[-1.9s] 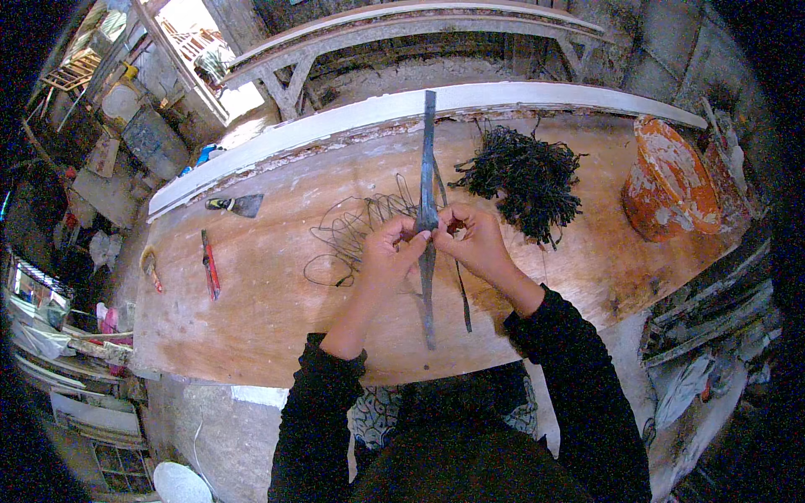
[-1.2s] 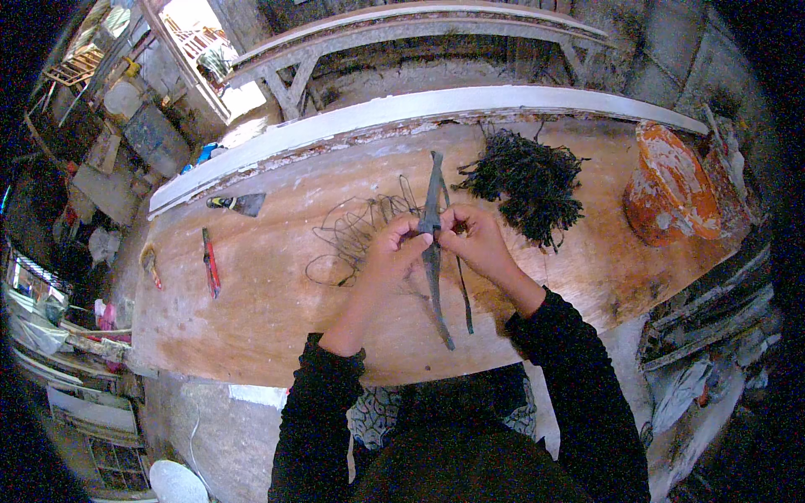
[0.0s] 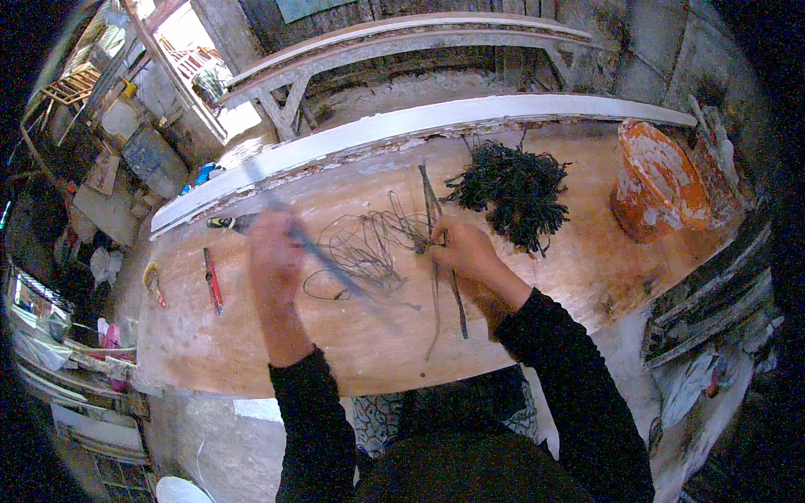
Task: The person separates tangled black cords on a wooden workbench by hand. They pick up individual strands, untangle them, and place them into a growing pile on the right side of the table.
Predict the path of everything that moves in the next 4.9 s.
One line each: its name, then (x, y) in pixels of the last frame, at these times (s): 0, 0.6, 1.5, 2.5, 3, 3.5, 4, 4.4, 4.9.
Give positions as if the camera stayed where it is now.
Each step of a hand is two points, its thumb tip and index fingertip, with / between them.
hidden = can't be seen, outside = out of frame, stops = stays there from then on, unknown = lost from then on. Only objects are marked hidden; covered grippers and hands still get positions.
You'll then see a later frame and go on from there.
black plastic strip: (299, 236) (411, 238) (421, 241) (274, 241) (226, 290) (401, 236) (400, 212) (406, 202) (350, 178)
black plastic strip: (434, 251) (438, 269) stops
black plastic strip: hidden hidden hidden (425, 249) (424, 240) (407, 258) (407, 258) (407, 258) hidden
left hand: (278, 221)/(287, 218) (407, 243)/(406, 243) (415, 247)/(417, 251) (246, 235)/(260, 221) (189, 250)/(197, 254) (386, 242)/(389, 235) (345, 230)/(351, 225) (346, 237)/(348, 230) (383, 217)/(390, 218)
right hand: (436, 249)/(442, 241) (418, 248)/(416, 245) (424, 253)/(431, 249) (428, 256)/(435, 253) (433, 252)/(437, 243) (465, 188)/(431, 210) (476, 186)/(454, 199) (502, 173)/(483, 155) (425, 210)/(416, 189)

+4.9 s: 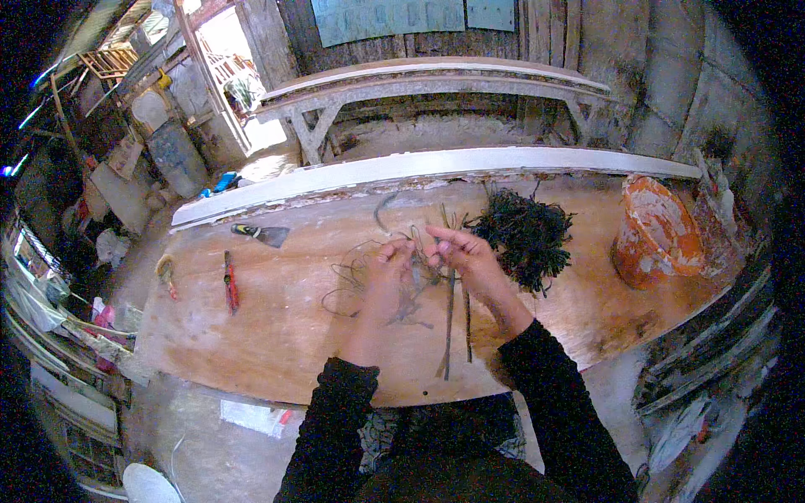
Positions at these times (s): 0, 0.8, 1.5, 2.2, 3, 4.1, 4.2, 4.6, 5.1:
black plastic strip: (384, 207) (411, 226) (421, 234) (418, 235) (406, 233) (374, 265) (375, 262) (419, 236) (434, 238)
left hand: (408, 247)/(413, 248) (417, 251)/(419, 254) (422, 255)/(424, 256) (433, 263)/(436, 267) (422, 259)/(426, 262) (414, 269)/(418, 271) (414, 269)/(417, 272) (423, 275)/(416, 271) (426, 276)/(420, 274)
right hand: (447, 244)/(441, 225) (435, 278)/(432, 266) (431, 281)/(431, 277) (438, 275)/(442, 272) (433, 283)/(428, 273) (428, 280)/(426, 276) (428, 282)/(427, 280) (434, 276)/(432, 268) (437, 275)/(433, 271)

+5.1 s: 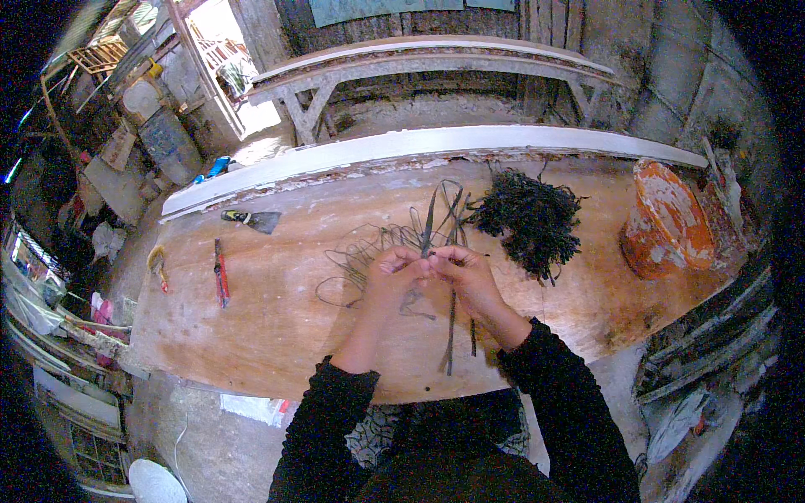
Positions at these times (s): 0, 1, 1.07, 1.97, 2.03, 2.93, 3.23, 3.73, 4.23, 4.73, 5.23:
black plastic strip: (431, 221) (437, 226) (436, 225) (436, 262) (436, 261) (457, 244) (453, 249) (427, 261) (429, 258) (423, 264) (422, 264)
left hand: (423, 262)/(417, 261) (424, 264)/(422, 260) (422, 264)/(421, 260) (427, 274)/(423, 254) (428, 275)/(424, 255) (424, 271)/(404, 237) (422, 269)/(400, 239) (420, 263)/(418, 257) (420, 267)/(423, 261) (422, 269)/(421, 264) (410, 256)/(406, 254)

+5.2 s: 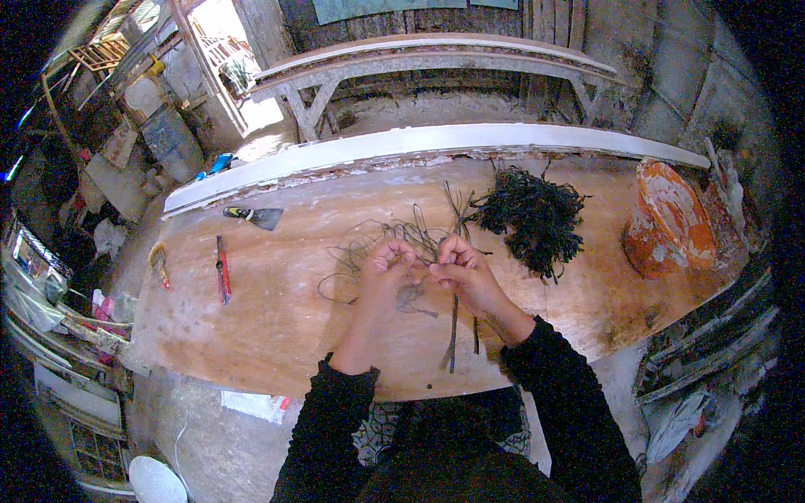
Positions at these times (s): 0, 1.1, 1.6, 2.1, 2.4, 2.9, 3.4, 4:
black plastic strip: (425, 262) (431, 254) (426, 263) (453, 242) (437, 240) (415, 233) (443, 248) (390, 264)
left hand: (413, 253)/(408, 252) (416, 259)/(415, 260) (408, 258)/(403, 246) (430, 273)/(426, 246) (399, 252)/(393, 233) (392, 251)/(378, 229) (414, 280)/(411, 247) (365, 247)/(364, 242)
right hand: (432, 267)/(445, 261) (427, 275)/(443, 272) (423, 272)/(428, 269) (448, 246)/(446, 246) (465, 233)/(459, 226) (449, 250)/(453, 230) (463, 242)/(461, 226) (426, 296)/(425, 297)

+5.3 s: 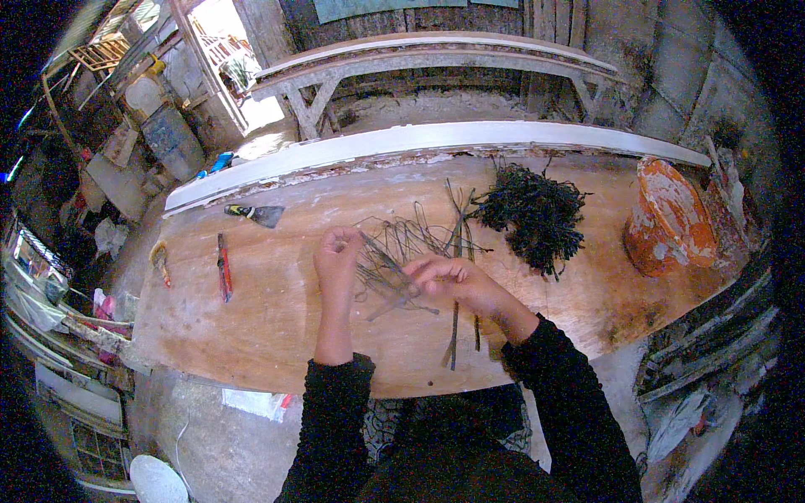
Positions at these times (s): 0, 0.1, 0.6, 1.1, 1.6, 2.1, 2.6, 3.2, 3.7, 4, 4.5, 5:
black plastic strip: (386, 258) (386, 258) (442, 250) (418, 238) (394, 260) (454, 268) (401, 253) (428, 237) (428, 236) (391, 259) (427, 256) (461, 257)
left hand: (359, 238)/(356, 235) (360, 238)/(357, 236) (426, 287)/(425, 279) (384, 248)/(382, 243) (368, 241)/(366, 237) (439, 310)/(438, 304) (368, 238)/(365, 234) (406, 256)/(408, 252) (400, 253)/(397, 252) (362, 238)/(361, 236) (409, 260)/(408, 258) (460, 300)/(456, 298)
right hand: (427, 295)/(422, 291) (426, 301)/(421, 296) (457, 238)/(463, 234) (457, 237)/(459, 232) (426, 302)/(427, 293) (466, 237)/(464, 228) (438, 273)/(434, 268) (449, 247)/(458, 244) (463, 230)/(468, 228) (425, 289)/(423, 288) (442, 259)/(459, 259) (466, 222)/(469, 216)

